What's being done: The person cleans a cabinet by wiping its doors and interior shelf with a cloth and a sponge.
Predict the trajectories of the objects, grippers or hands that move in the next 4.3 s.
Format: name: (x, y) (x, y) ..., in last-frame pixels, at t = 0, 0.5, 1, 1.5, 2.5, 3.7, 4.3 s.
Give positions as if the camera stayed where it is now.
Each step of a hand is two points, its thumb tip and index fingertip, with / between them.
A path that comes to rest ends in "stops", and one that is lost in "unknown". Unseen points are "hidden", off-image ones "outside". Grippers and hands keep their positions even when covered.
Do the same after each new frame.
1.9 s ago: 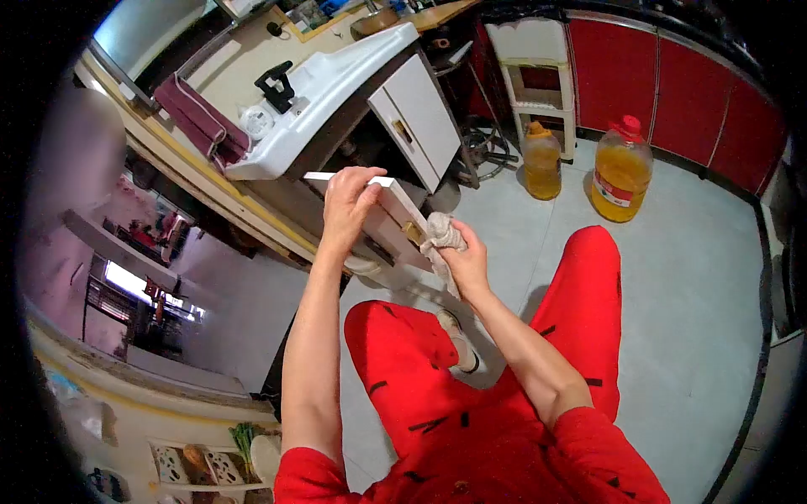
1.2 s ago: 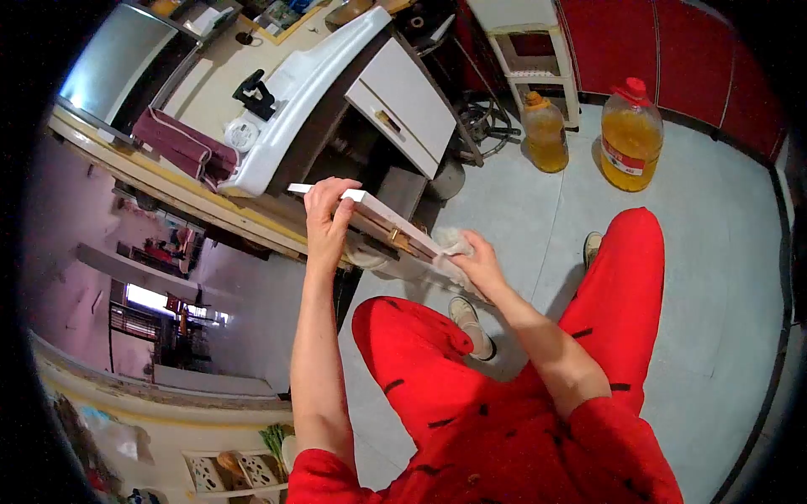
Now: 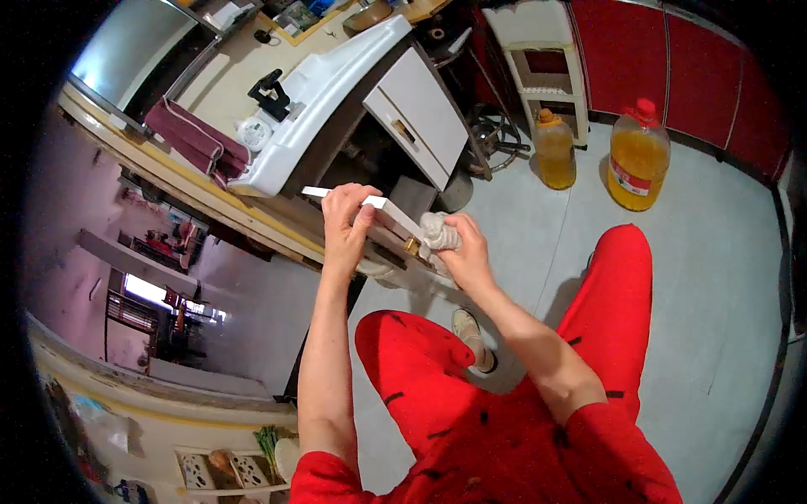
beige cleaning cloth: (436, 236) (429, 225) (459, 256) (499, 290) (477, 287) (478, 297) (468, 284)
white cabinet door with brass handle: (387, 232) (384, 232) (399, 245) (421, 248) (421, 239) stops
left hand: (375, 205)/(375, 195) (371, 205)/(373, 193) (370, 203)/(374, 194) (403, 207)/(400, 187) (402, 200)/(400, 191) stops
right hand: (438, 243)/(447, 222) (426, 233)/(434, 210) (455, 264)/(463, 243) (499, 272)/(502, 266) (476, 278)/(485, 270) (481, 295)/(481, 292) (477, 287)/(476, 278)

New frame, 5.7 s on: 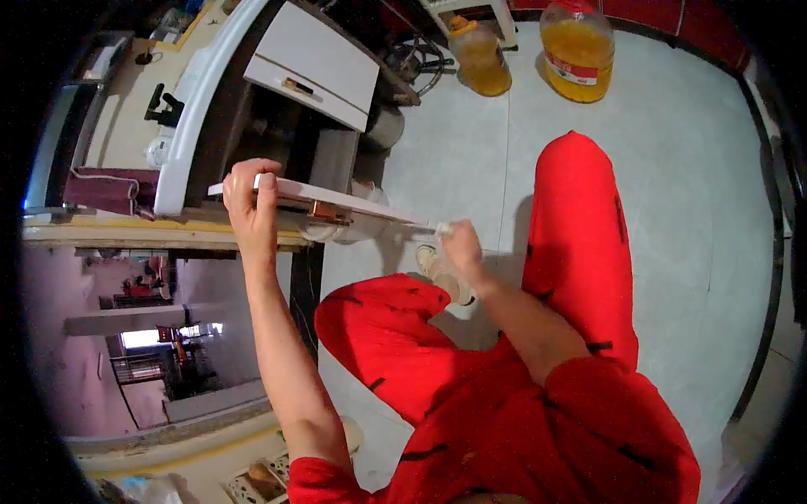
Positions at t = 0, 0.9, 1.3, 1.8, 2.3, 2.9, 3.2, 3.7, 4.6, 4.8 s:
beige cleaning cloth: (443, 246) (425, 239) (351, 225) (314, 243) (387, 237) (280, 277) (324, 219) (424, 237) (223, 189) (252, 195)
white cabinet door with brass handle: (325, 207) (304, 210) (282, 212) (279, 220) (279, 226) (264, 228) (250, 226) (264, 211) (274, 203) (227, 196)
left hand: (268, 171)/(272, 166) (273, 172)/(276, 166) (270, 173)/(273, 169) (271, 177)/(272, 173) (262, 192)/(252, 175) (256, 269)/(232, 254) (310, 222)/(290, 210) (389, 226)/(392, 212) (206, 188)/(203, 185) (236, 178)/(226, 175)
right hand: (444, 237)/(447, 225) (421, 222)/(428, 207) (360, 231)/(348, 213) (337, 246)/(312, 228) (392, 241)/(389, 216) (315, 170)/(308, 154) (289, 194)/(295, 190) (302, 206)/(285, 183) (310, 203)/(289, 187) (316, 200)/(291, 188)

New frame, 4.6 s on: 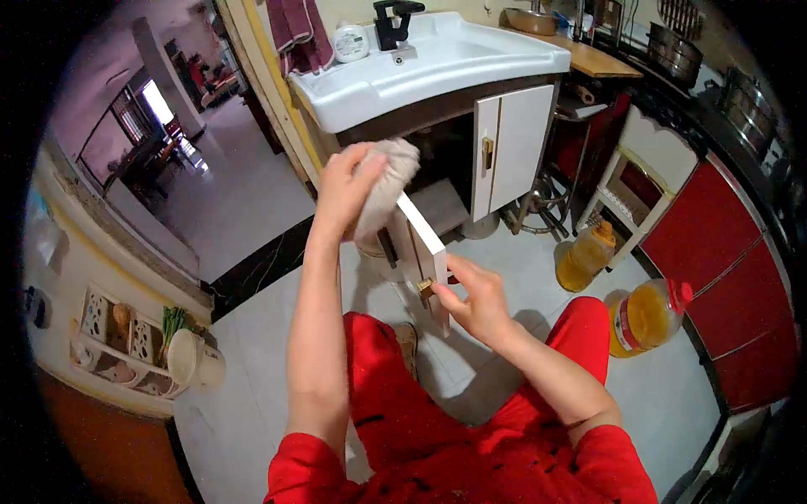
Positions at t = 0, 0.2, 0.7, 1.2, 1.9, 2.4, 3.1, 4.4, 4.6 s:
beige cleaning cloth: (388, 179) (432, 256) (399, 212) (549, 330) (517, 264) (541, 247) (536, 235) (598, 187) (606, 173)
white cabinet door with brass handle: (411, 246) (384, 187) (420, 253) (389, 212) (401, 245) stops
white cabinet door with brass handle: (511, 147) (511, 147) (511, 147) (511, 147) (514, 145) (540, 151) (561, 160) (562, 156) (564, 148)
left hand: (382, 162)/(377, 148) (441, 233)/(428, 206) (400, 177)/(390, 169) (548, 307)/(539, 280) (502, 241)/(508, 238) (532, 212)/(514, 199) (535, 206)/(535, 204) (598, 180)/(591, 151) (609, 164)/(599, 138)
right hand: (438, 287)/(438, 259) (442, 288)/(439, 260) (441, 284)/(437, 249) (464, 268)/(454, 245) (498, 168)/(489, 156) (560, 185)/(548, 175) (589, 181)/(580, 178) stops

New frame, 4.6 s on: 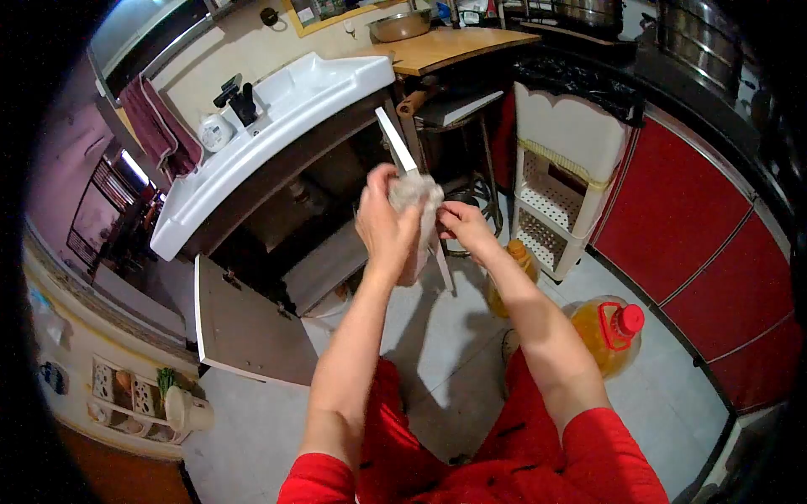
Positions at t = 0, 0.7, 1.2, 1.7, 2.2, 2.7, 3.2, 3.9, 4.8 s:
beige cleaning cloth: (416, 212) (378, 180) (398, 226) (426, 261) (424, 270) (428, 299) (427, 282) (435, 299) (432, 304)
white cabinet door with brass handle: (411, 176) (412, 187) (406, 188) (408, 186) (403, 188) (397, 194) (400, 194) stops
left hand: (422, 196)/(392, 169) (357, 138)/(331, 123) (400, 205)/(380, 191) (426, 241)/(404, 234) (424, 246)/(405, 240) (430, 279)/(412, 272) (428, 266)/(410, 260) (441, 278)/(423, 274) (436, 281)/(421, 274)
right hand: (439, 213)/(433, 210) (436, 212)/(430, 210) (429, 216)/(421, 218) (434, 216)/(428, 211) (431, 217)/(424, 214) stops

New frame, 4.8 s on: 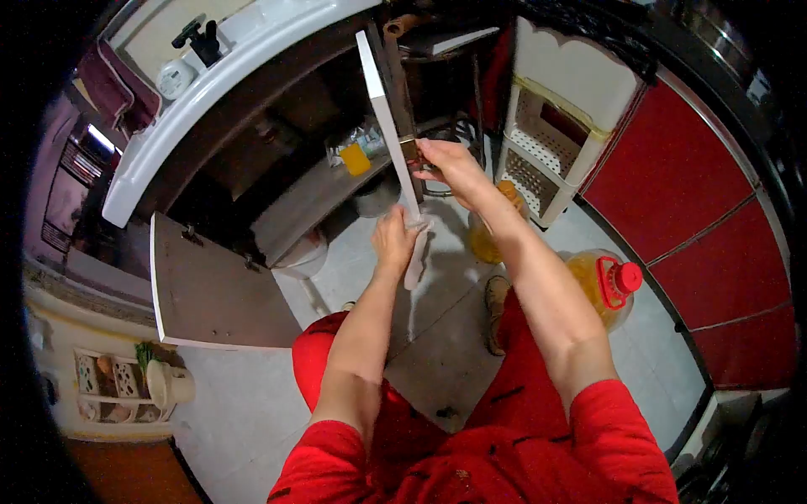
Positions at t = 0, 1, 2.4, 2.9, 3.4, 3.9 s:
beige cleaning cloth: (416, 248) (427, 240) (460, 197) (526, 141) (461, 106) (402, 152)
white cabinet door with brass handle: (388, 126) (397, 123) (428, 93) (465, 124) (412, 123) (381, 106)
left hand: (420, 223)/(403, 215) (436, 232)/(417, 226) (456, 150)/(453, 148) (498, 52)/(484, 40) (422, 75)/(421, 88) (354, 83)/(364, 100)
right hand: (422, 139)/(406, 147) (436, 135)/(420, 141) (466, 167)/(445, 173) (546, 113)/(509, 110) (469, 112)/(477, 91) (396, 181)/(409, 139)

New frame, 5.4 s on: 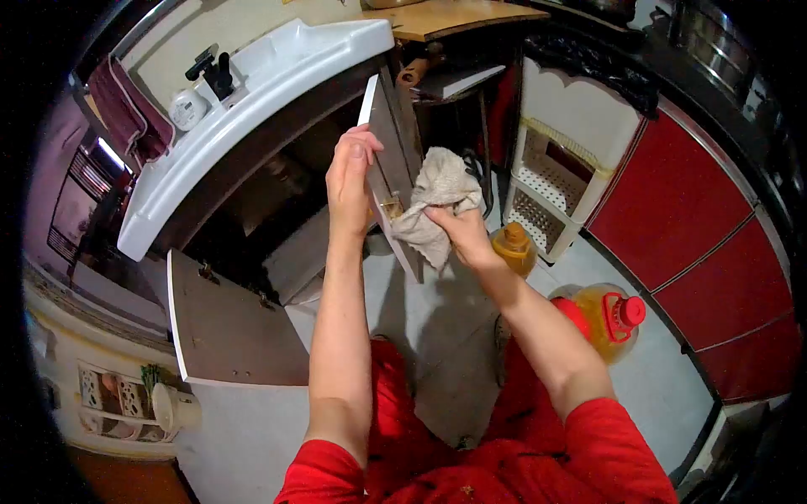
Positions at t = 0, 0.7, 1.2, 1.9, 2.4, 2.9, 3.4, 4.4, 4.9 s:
beige cleaning cloth: (436, 202) (431, 213) (407, 199) (452, 198) (409, 187) (411, 184) (412, 182) (455, 249) (413, 248)
white cabinet door with brass handle: (391, 174) (391, 170) (383, 149) (389, 174) (385, 156) (386, 156) (388, 154) (394, 178) (386, 167)
left hand: (358, 143)/(374, 156) (351, 146)/(377, 155) (353, 147)/(379, 160) (346, 146)/(372, 159) (362, 143)/(383, 156) (367, 140)/(388, 156) (371, 141)/(390, 151) (352, 145)/(373, 154) (347, 145)/(369, 159)
right hand: (429, 214)/(432, 192) (423, 215)/(427, 186) (397, 220)/(417, 176) (456, 177)/(452, 171) (395, 178)/(406, 156) (395, 174)/(408, 154) (400, 174)/(412, 153) (473, 250)/(477, 231) (420, 256)/(406, 214)

